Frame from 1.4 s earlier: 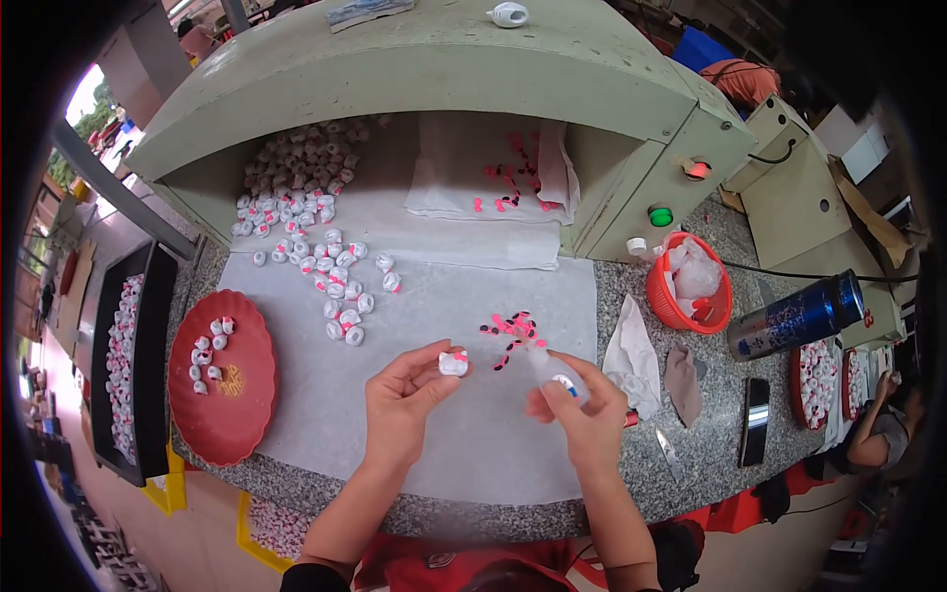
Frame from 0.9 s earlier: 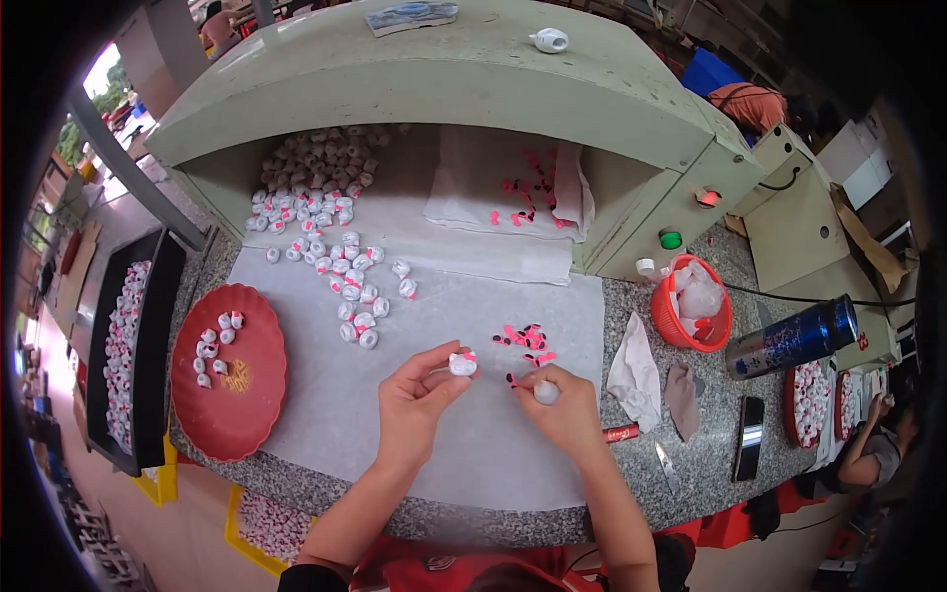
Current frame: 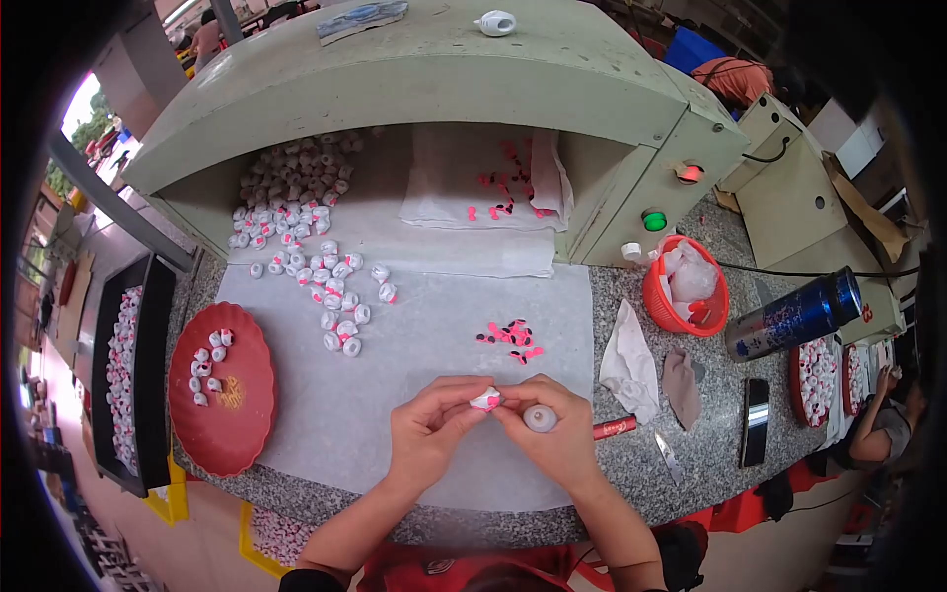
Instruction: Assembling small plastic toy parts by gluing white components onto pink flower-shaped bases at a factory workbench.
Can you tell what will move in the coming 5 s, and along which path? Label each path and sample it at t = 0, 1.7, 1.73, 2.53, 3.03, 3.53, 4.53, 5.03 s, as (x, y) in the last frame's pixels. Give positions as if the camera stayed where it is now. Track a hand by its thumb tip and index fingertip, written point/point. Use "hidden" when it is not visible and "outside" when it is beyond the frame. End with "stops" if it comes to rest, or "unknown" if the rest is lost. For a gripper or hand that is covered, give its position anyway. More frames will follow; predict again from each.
small glue bottle: (540, 417) (545, 416) (545, 416) (511, 410) (504, 407) (499, 405) (555, 410) (551, 397)
white toy head with pink bow: (485, 398) (491, 402) (491, 402) (463, 401) (459, 393) (456, 386) (495, 411) (328, 349)
left hand: (478, 413)/(482, 388) (483, 417)/(488, 385) (483, 418)/(488, 385) (463, 407)/(463, 382) (462, 388)/(468, 370) (432, 397)/(438, 374) (497, 425)/(486, 398) (340, 363)/(324, 343)
right hand: (500, 409)/(506, 396) (502, 413)/(507, 400) (502, 414)/(508, 401) (488, 409)/(494, 398) (477, 400)/(487, 385) (469, 401)/(474, 384) (508, 415)/(506, 399) (505, 396)/(510, 389)

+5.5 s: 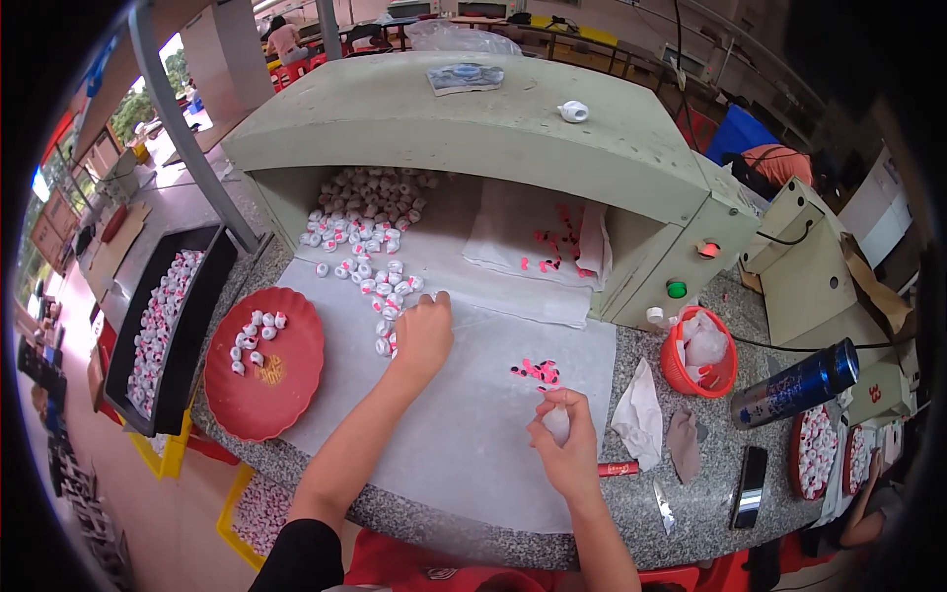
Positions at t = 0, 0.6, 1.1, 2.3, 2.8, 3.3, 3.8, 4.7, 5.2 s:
small glue bottle: (556, 422) (574, 460) (563, 462) (567, 462) (564, 462) (565, 454) (560, 400) (564, 413) (578, 432)
white toy head with pink bow: (474, 342) (510, 393) (508, 392) (510, 391) (509, 393) (510, 391) (499, 382) (505, 386) (514, 396)
small pink and black plastic piece: hidden hidden hidden hidden hidden hidden hidden (547, 390) (527, 423)
left hand: (450, 317)/(444, 300) (505, 413)/(505, 384) (505, 417)/(504, 386) (502, 417)/(503, 386) (499, 419)/(502, 386) (499, 416)/(502, 384) (493, 406)/(494, 376) (501, 409)/(500, 381) (512, 417)/(514, 391)
right hand: (531, 423)/(548, 397) (553, 449)/(574, 426) (542, 456)/(558, 436) (546, 454)/(563, 436) (547, 452)/(562, 435) (550, 449)/(563, 430) (558, 401)/(565, 384) (555, 412)/(562, 400) (536, 427)/(540, 421)

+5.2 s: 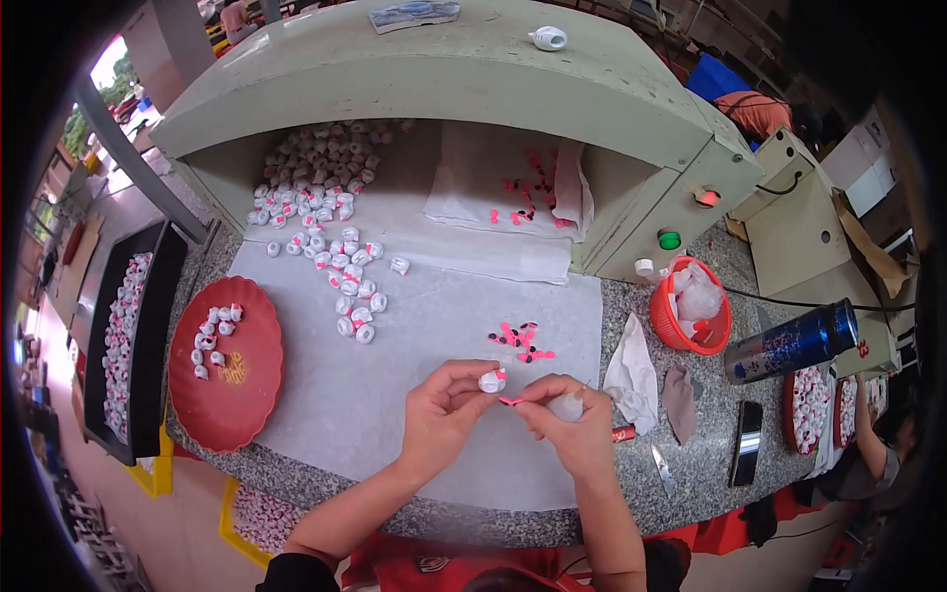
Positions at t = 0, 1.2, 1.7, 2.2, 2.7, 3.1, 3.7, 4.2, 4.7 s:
small glue bottle: (567, 407) (553, 417) (569, 409) (508, 396) (505, 379) hidden hidden hidden (523, 404)
white toy head with pink bow: (493, 380) (501, 397) (520, 392) (477, 380) hidden hidden hidden hidden (469, 390)
left hand: (491, 396)/(490, 366) (496, 407)/(505, 383) (512, 399)/(523, 379) (474, 386)/(478, 369) (473, 365)/(473, 349) (463, 392)/(466, 376) (468, 366)/(469, 348) (466, 390)/(468, 372) (459, 396)/(458, 380)
right hand: (520, 405)/(523, 398) (512, 407)/(518, 396) (533, 400)/(538, 389) (489, 398)/(498, 384) (489, 381)/(498, 371) (476, 397)/(488, 391) (477, 377)/(493, 370) (479, 401)/(485, 391) (484, 400)/(490, 397)

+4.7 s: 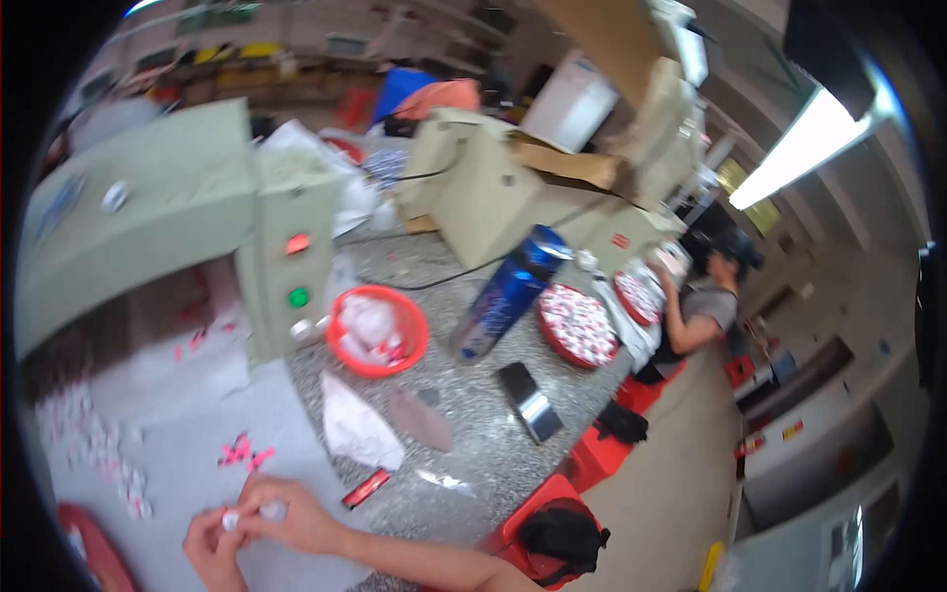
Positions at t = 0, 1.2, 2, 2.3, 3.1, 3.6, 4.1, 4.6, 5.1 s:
small glue bottle: (272, 511) (254, 507) (262, 494) (257, 500) (262, 495) (260, 496) (258, 498) (257, 502) (229, 499)
left hand: (230, 528)/(224, 514) (159, 533)/(152, 526) (282, 582)/(272, 578) (302, 572)/(290, 571) (355, 578)/outside outside unknown
right hand: (241, 523)/(244, 518) (239, 510)/(241, 500) stops

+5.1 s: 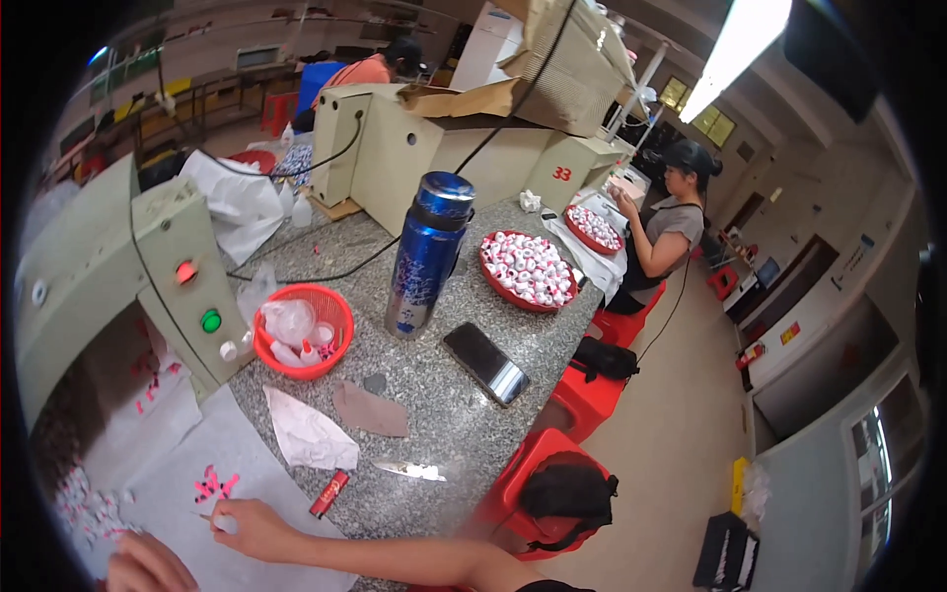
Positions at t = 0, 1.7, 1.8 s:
small glue bottle: (223, 522) (269, 493) (270, 493)
right hand: (219, 534)/(221, 524) (262, 505)/(250, 478) (264, 503)/(251, 476)

